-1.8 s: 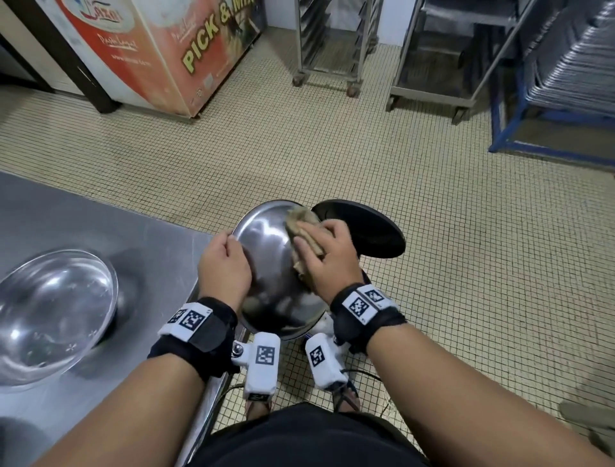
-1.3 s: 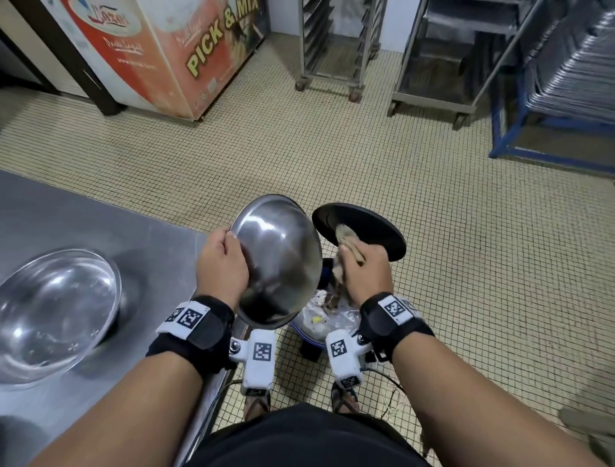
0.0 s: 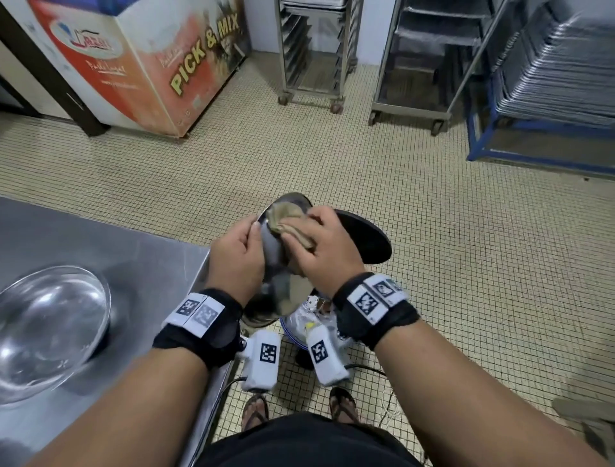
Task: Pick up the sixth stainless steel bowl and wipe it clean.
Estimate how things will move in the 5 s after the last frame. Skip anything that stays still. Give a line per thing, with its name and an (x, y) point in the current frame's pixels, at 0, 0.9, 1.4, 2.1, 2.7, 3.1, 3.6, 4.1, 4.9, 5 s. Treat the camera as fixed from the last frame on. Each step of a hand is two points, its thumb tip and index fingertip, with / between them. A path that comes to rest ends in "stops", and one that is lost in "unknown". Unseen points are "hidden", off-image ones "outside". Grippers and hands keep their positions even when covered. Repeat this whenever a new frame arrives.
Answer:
steel bowl with orange sticker: (277, 260) (280, 220) (250, 199) (283, 232) (273, 227) (272, 238) (263, 219) (262, 230) (280, 244) (287, 247)
beige wiping cloth: (287, 223) (326, 254) (307, 271) (344, 274) (343, 250) (343, 246) (265, 224) (310, 271) (301, 226) (282, 236)
left hand: (254, 224)/(266, 230) (232, 200)/(250, 196) (213, 209)/(227, 198) (254, 264)/(248, 195) (238, 248)/(245, 218) (198, 204)/(231, 223) (235, 208)/(252, 208) (205, 210)/(235, 219) (238, 215)/(245, 189) (244, 213)/(252, 183)
right hand: (287, 233)/(286, 223) (335, 223)/(320, 232) (313, 239)/(300, 245) (358, 244)/(339, 254) (349, 227)/(343, 224) (335, 225)/(335, 224) (266, 244)/(262, 224) (313, 288)/(305, 275) (307, 240)/(300, 220) (292, 260)/(283, 235)

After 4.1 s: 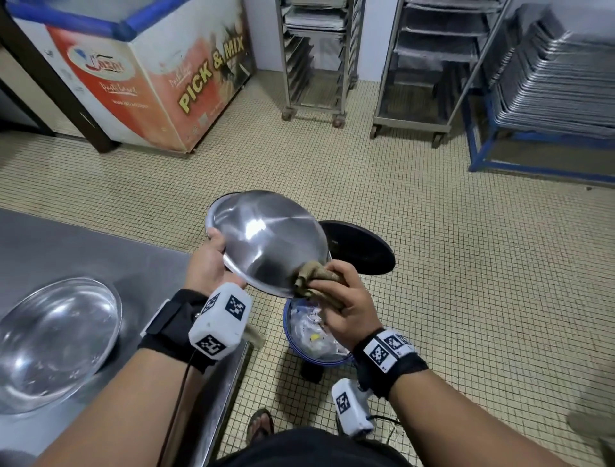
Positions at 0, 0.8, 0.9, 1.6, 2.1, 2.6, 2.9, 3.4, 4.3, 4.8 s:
steel bowl with orange sticker: (268, 242) (286, 255) (293, 258) (281, 262) (272, 265) (280, 267) (287, 252) (266, 231) (275, 215) (280, 234)
beige wiping cloth: (315, 281) (306, 238) (288, 247) (270, 257) (270, 246) (318, 230) (342, 259) (325, 297) (361, 253) (360, 259)
left hand: (214, 223)/(242, 231) (245, 227)/(252, 202) (251, 226)/(259, 197) (237, 239)/(241, 218) (245, 228)/(265, 218) (257, 224)/(271, 211) (248, 211)/(257, 194) (210, 210)/(224, 224) (198, 197)/(202, 175) (205, 199)/(212, 174)
right hand: (318, 298)/(310, 285) (312, 251)/(305, 231) (297, 271)/(288, 246) (276, 271)/(269, 254) (262, 263)/(253, 251) (306, 195)/(301, 200) (341, 228)/(332, 238) (330, 268)/(318, 273) (376, 227)/(359, 220) (369, 237)/(363, 227)

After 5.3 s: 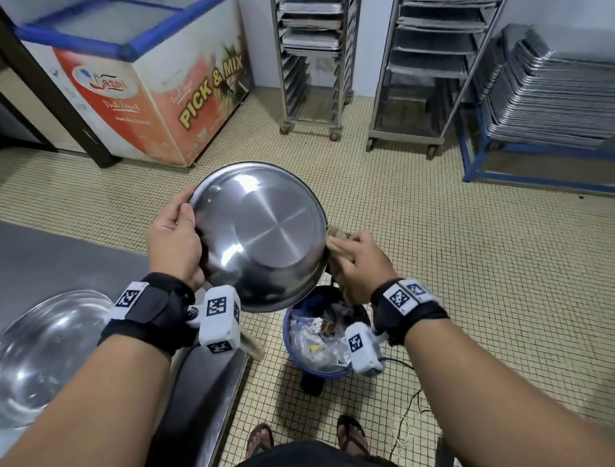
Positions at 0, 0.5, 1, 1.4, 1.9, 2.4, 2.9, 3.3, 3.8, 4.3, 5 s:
steel bowl with orange sticker: (258, 236) (250, 249) (261, 248) (246, 236) (244, 243) (264, 248) (275, 239) (272, 218) (249, 198) (263, 214) (264, 235)
beige wiping cloth: (336, 250) (322, 268) (326, 251) (314, 232) (315, 268) (275, 241) (317, 219) (324, 207) (313, 274) (327, 250) (307, 270)
left hand: (185, 205)/(195, 187) (180, 220)/(191, 204) (201, 211)/(208, 195) (184, 219)/(186, 201) (187, 222)/(188, 204) (219, 214)/(225, 197) (230, 202)/(242, 185) (231, 181)/(240, 165) (192, 179)/(190, 161) (211, 188)/(207, 179) (214, 217)/(217, 211)
right hand: (328, 250)/(318, 239) (316, 280)/(309, 272) (325, 262)/(316, 251) (311, 241)/(307, 223) (308, 284)/(301, 273) (276, 260)/(270, 240) (313, 228)/(312, 208) (320, 168)/(312, 177) (314, 238)/(307, 238) (323, 233)/(322, 225) (306, 288)/(300, 271)

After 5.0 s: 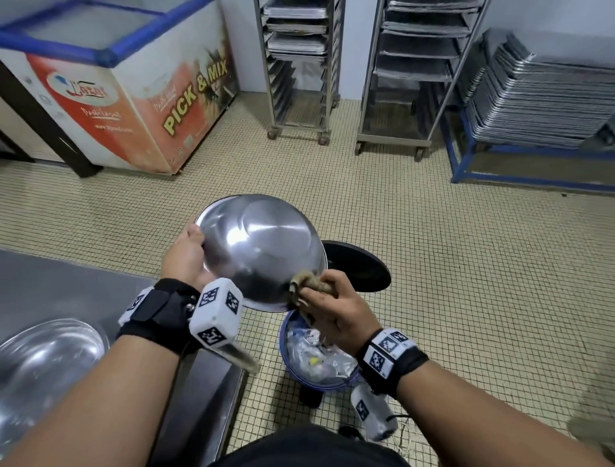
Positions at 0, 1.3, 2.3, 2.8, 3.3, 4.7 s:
steel bowl with orange sticker: (260, 252) (275, 247) (322, 239) (297, 246) (280, 254) (285, 252)
beige wiping cloth: (307, 289) (329, 281) (350, 288) (358, 296) (363, 294) (279, 207)
left hand: (206, 235)/(209, 230) (225, 208)/(226, 190) (260, 215)/(272, 220) (253, 209)/(245, 200) (201, 226)/(228, 229) (239, 226)/(250, 210)
right hand: (308, 308)/(300, 289) (335, 242)/(328, 260) (365, 260)/(365, 269) (356, 252)/(352, 255) (357, 249)/(355, 260) (287, 221)/(281, 211)

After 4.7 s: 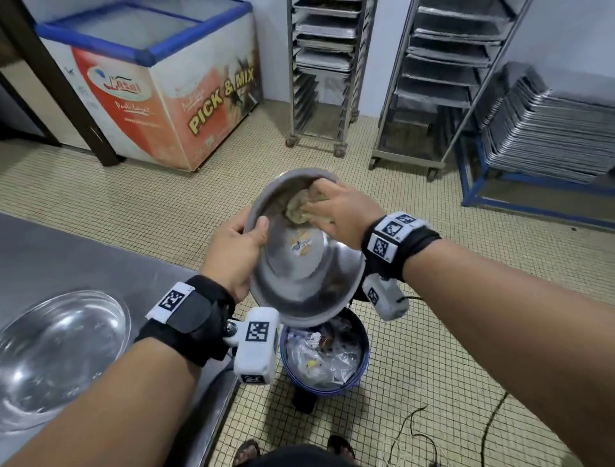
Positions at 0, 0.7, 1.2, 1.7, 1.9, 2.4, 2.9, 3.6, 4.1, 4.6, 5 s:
steel bowl with orange sticker: (305, 247) (292, 240) (298, 253) (286, 259) (287, 261) (313, 250) (287, 238) (328, 232) (350, 235) (298, 242) (226, 249)
beige wiping cloth: (301, 207) (311, 291) (320, 243) (280, 305) (324, 292) (274, 247) (314, 263) (313, 267) (342, 247) (374, 254) (359, 297)
left hand: (266, 220)/(277, 206) (248, 227)/(248, 207) (249, 226)/(257, 208) (235, 234)/(239, 222) (240, 241)/(242, 223) (252, 228)/(272, 221) (244, 211)/(254, 198) (288, 209)/(294, 200) (314, 214)/(321, 199) (264, 222)/(264, 205) (165, 249)/(175, 235)
right hand: (307, 220)/(302, 211) (309, 284)/(319, 294) (320, 249)/(323, 251) (278, 298)/(285, 306) (321, 289)/(337, 297) (268, 237)/(263, 230) (319, 262)/(322, 265) (306, 246)/(311, 262) (331, 229)/(320, 228) (366, 255)/(360, 252) (354, 295)/(355, 297)

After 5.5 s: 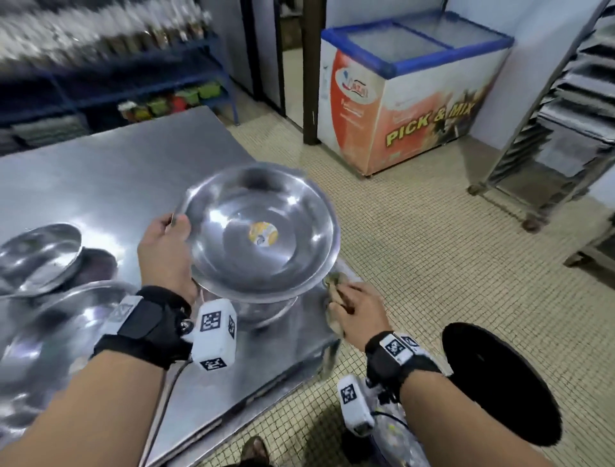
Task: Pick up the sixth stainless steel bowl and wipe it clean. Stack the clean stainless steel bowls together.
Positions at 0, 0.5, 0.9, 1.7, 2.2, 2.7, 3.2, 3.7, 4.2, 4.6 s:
steel bowl with orange sticker: (258, 232) (196, 226) (184, 221) (191, 220) stops
small steel bowl: (38, 260) (38, 260) (38, 260) (38, 260) (38, 260) (13, 254) outside outside outside outside
left hand: (185, 214)/(191, 210) (122, 217)/(120, 210) (131, 235)/(137, 223) (71, 248)/(78, 242) outside outside outside outside outside outside
right hand: (333, 305)/(333, 287) (272, 224)/(270, 221) (228, 204)/(236, 211) (175, 202)/(169, 193) (49, 255)/(63, 238) (64, 257)/(61, 238) outside outside outside (7, 242)/outside

